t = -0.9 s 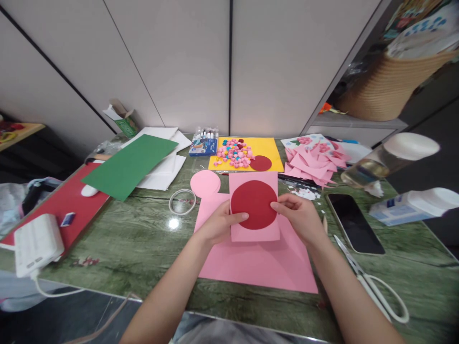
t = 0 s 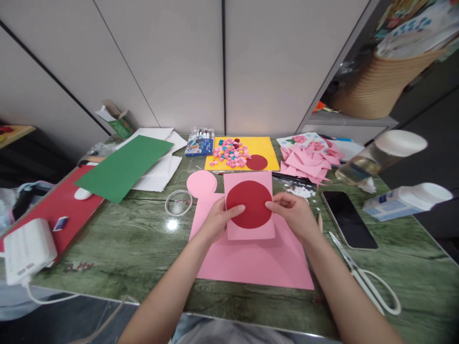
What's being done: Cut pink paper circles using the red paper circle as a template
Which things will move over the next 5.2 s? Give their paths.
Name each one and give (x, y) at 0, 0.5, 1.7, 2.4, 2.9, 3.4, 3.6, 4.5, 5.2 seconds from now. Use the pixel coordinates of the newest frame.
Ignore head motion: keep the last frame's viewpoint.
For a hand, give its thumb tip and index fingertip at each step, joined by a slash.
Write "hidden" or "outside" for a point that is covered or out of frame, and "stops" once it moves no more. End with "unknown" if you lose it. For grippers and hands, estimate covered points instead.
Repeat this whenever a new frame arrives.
large red paper circle: (249, 204) (248, 206) (247, 206) (246, 208) (243, 205) (241, 204) (238, 201) stops
white-handled scissors: (357, 271) (357, 271) (357, 271) (357, 271) (333, 252) (313, 237) (284, 218) (278, 225) (278, 225)
left hand: (245, 207)/(246, 196) (245, 205)/(246, 202) (245, 207)/(247, 202) (246, 207)/(245, 202) (244, 205)/(242, 199) (240, 203)/(239, 196) (238, 201)/(236, 193) stops
right hand: (266, 203)/(268, 205) (269, 200)/(267, 206) (266, 204)/(266, 209) (275, 200)/(274, 204) unknown

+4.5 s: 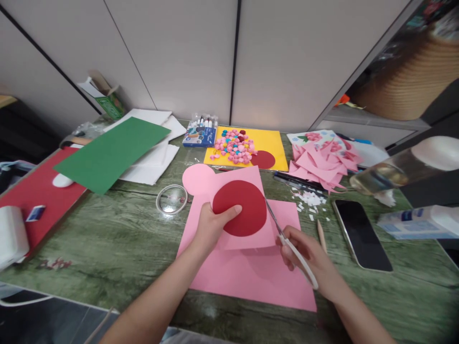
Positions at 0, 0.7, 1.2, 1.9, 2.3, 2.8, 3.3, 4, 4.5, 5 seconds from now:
small pink paper sheet: (246, 241) (246, 241) (245, 244) (244, 244) (245, 245) (245, 246) (243, 246) (243, 249) (242, 250) (239, 250)

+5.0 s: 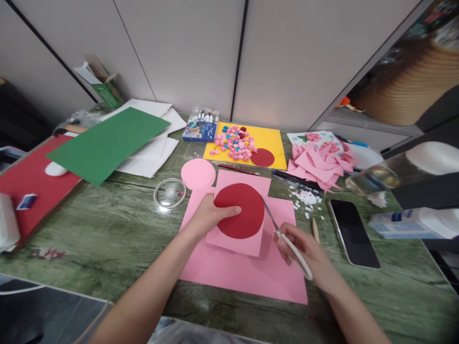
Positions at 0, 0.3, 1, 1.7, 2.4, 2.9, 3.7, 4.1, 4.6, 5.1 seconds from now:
large red paper circle: (240, 210) (242, 213) (240, 213) (240, 219) (238, 219) (236, 219) (238, 224) (237, 224) (234, 205) (253, 229)
small pink paper sheet: (236, 244) (237, 247) (234, 247) (231, 252) (228, 252) (226, 253) (225, 258) (225, 257) (229, 237) (244, 262)
white-handled scissors: (283, 236) (283, 237) (282, 236) (282, 237) (281, 238) (281, 238) (281, 239) (281, 240) (290, 236) (281, 248)
left hand: (242, 209)/(238, 202) (244, 212)/(241, 205) (242, 212)/(239, 207) (241, 217)/(238, 212) (240, 217)/(234, 211) (238, 218)/(232, 212) (240, 222)/(233, 217) (239, 223)/(234, 216) (236, 206)/(234, 198) (253, 228)/(244, 218)
right hand: (277, 240)/(282, 248) (277, 239)/(282, 246) (275, 239)/(282, 248) (276, 242)/(282, 249) (275, 243)/(282, 250) (275, 242)/(283, 251) (274, 243)/(283, 252) (274, 243)/(283, 252) (283, 242)/(285, 241) (280, 237)/(273, 230)

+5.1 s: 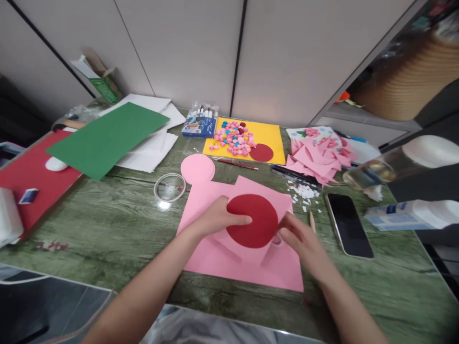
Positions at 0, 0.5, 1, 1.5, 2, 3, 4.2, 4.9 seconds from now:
large red paper circle: (252, 221) (260, 233) (263, 233) (261, 229) (246, 208) (251, 213) (246, 206) (244, 208)
small pink paper sheet: (242, 251) (250, 265) (254, 264) (249, 260) (242, 245) (246, 248) (248, 240) (245, 244)
white-handled scissors: (277, 239) (277, 239) (277, 239) (277, 239) (273, 223) (315, 210) (300, 238) (294, 237)
left hand: (252, 219)/(243, 211) (261, 233)/(263, 216) (263, 233)/(274, 210) (260, 228)/(268, 212) (246, 208)/(245, 186) (250, 216)/(252, 191) (246, 213)/(242, 185) (243, 214)/(239, 185)
right hand: (278, 227)/(271, 222) (275, 224)/(274, 229) (278, 223)/(274, 224) (287, 217)/(283, 226) (275, 229)/(274, 226) (297, 224)/(297, 218) (298, 248)/(285, 238) (293, 246)/(282, 247)

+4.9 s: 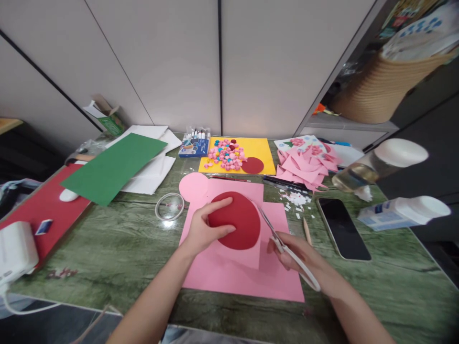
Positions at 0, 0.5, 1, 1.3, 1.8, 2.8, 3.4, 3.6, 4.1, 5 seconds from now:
large red paper circle: (235, 221) (240, 229) (235, 228) (239, 233) (238, 232) (234, 235) (234, 241) (234, 241) (233, 241) (233, 248)
small pink paper sheet: (237, 255) (234, 262) (225, 260) (229, 266) (228, 266) (224, 269) (223, 276) (223, 276) (222, 276) (216, 279)
left hand: (233, 227)/(229, 200) (239, 236)/(241, 209) (233, 234)/(239, 208) (236, 240)/(245, 215) (235, 238)/(245, 215) (230, 238)/(244, 217) (231, 246)/(246, 225) (231, 245)/(246, 224) (230, 246)/(245, 225) (229, 254)/(247, 233)
right hand: (277, 254)/(271, 255) (277, 252)/(274, 258) (279, 253)/(277, 262) (277, 252)/(276, 261) (273, 249)/(285, 262) (271, 252)/(285, 265) (273, 254)/(287, 268) (273, 254)/(287, 268) (273, 257)/(288, 269) (275, 261)/(292, 272)

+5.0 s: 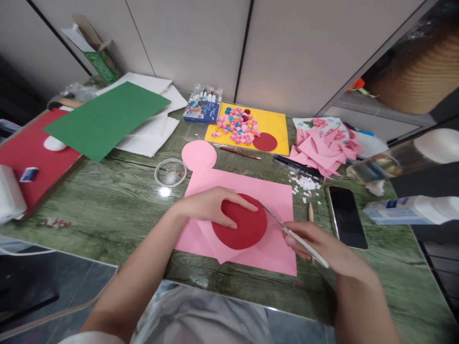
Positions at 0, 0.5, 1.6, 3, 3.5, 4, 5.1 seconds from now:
large red paper circle: (240, 222) (239, 223) (238, 228) (238, 237) (237, 238) (237, 241) (237, 245)
small pink paper sheet: (219, 248) (217, 250) (216, 253) (211, 258) (209, 258) stops
white-handled scissors: (288, 231) (288, 231) (287, 233) (285, 237) (284, 237) stops
left hand: (235, 226)/(256, 209) (234, 229)/(257, 213) (234, 234)/(258, 218) (235, 242)/(260, 229) (234, 243)/(260, 232) (233, 246)/(260, 236) (233, 250)/(260, 241)
right hand: (282, 238)/(296, 251) (283, 239)/(301, 252) (282, 245)/(299, 253) (280, 247)/(294, 256) (280, 248)/(295, 258) (280, 250)/(289, 258) (279, 252)/(296, 258)

